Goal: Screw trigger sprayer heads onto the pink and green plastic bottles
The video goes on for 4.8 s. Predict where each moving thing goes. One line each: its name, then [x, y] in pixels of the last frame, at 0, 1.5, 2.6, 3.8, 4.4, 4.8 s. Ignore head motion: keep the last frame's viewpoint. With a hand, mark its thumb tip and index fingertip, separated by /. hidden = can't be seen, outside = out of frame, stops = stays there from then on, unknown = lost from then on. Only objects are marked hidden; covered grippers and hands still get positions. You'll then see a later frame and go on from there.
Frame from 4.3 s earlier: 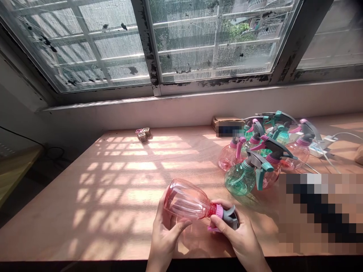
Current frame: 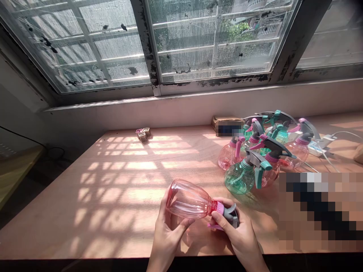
left hand: [192, 214]/[173, 186] [191, 215]/[171, 188] [191, 213]/[173, 187] [187, 210]/[172, 189] [189, 211]/[174, 188] [184, 207]/[174, 188]

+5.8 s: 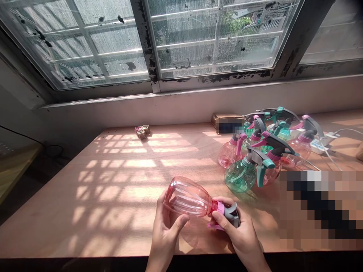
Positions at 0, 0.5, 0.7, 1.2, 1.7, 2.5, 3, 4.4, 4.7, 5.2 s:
left hand: [185, 210]/[171, 187] [186, 211]/[171, 187] [190, 211]/[172, 186] [187, 210]/[170, 187] [187, 212]/[173, 187] [182, 206]/[173, 189] [181, 204]/[173, 188] [179, 201]/[171, 190] stops
right hand: [214, 209]/[213, 202] [213, 211]/[212, 202] [215, 209]/[212, 202] [211, 212]/[210, 203] [213, 209]/[211, 204] [216, 207]/[214, 200] [214, 208]/[212, 202] [208, 209]/[209, 200] [207, 210]/[208, 201] [207, 212]/[208, 202]

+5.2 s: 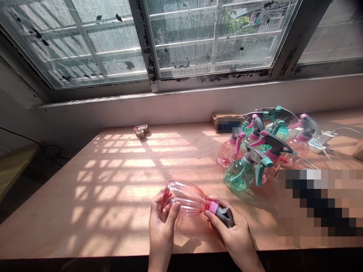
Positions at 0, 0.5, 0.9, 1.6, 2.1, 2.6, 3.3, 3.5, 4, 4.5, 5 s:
left hand: [177, 199]/[169, 192] [176, 199]/[170, 188] [181, 203]/[174, 187] [186, 209]/[173, 187] [186, 208]/[173, 186] [186, 209]/[173, 187] [188, 211]/[174, 185] [185, 209]/[173, 186] [188, 211]/[173, 186] [183, 206]/[173, 186] [184, 206]/[173, 185]
right hand: [206, 212]/[207, 201] [208, 211]/[208, 203] [214, 208]/[215, 198] [217, 207]/[216, 199] [213, 211]/[212, 201] stops

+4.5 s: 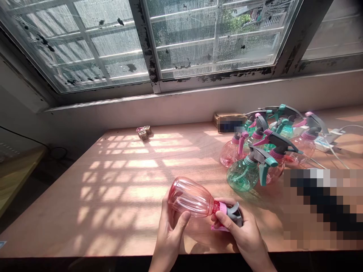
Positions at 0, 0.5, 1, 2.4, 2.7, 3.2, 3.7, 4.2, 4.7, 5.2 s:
left hand: [186, 206]/[176, 186] [187, 206]/[176, 185] [187, 206]/[176, 185] [187, 205]/[176, 185] [187, 205]/[177, 185] [187, 205]/[176, 185] [189, 207]/[177, 185] [195, 218]/[175, 186] [183, 207]/[174, 186] [181, 209]/[172, 190]

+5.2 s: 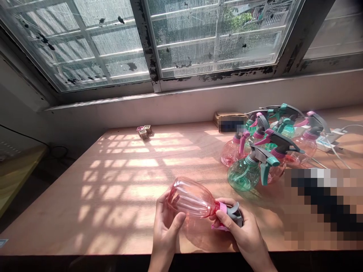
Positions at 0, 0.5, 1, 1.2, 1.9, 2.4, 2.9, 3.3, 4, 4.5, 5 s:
left hand: [182, 208]/[173, 190] [184, 207]/[174, 187] [182, 205]/[174, 187] [182, 205]/[174, 186] [188, 211]/[172, 188] [191, 214]/[175, 190] [190, 210]/[173, 187] [190, 211]/[176, 187] [189, 208]/[177, 185] [188, 208]/[176, 184] [186, 207]/[176, 186]

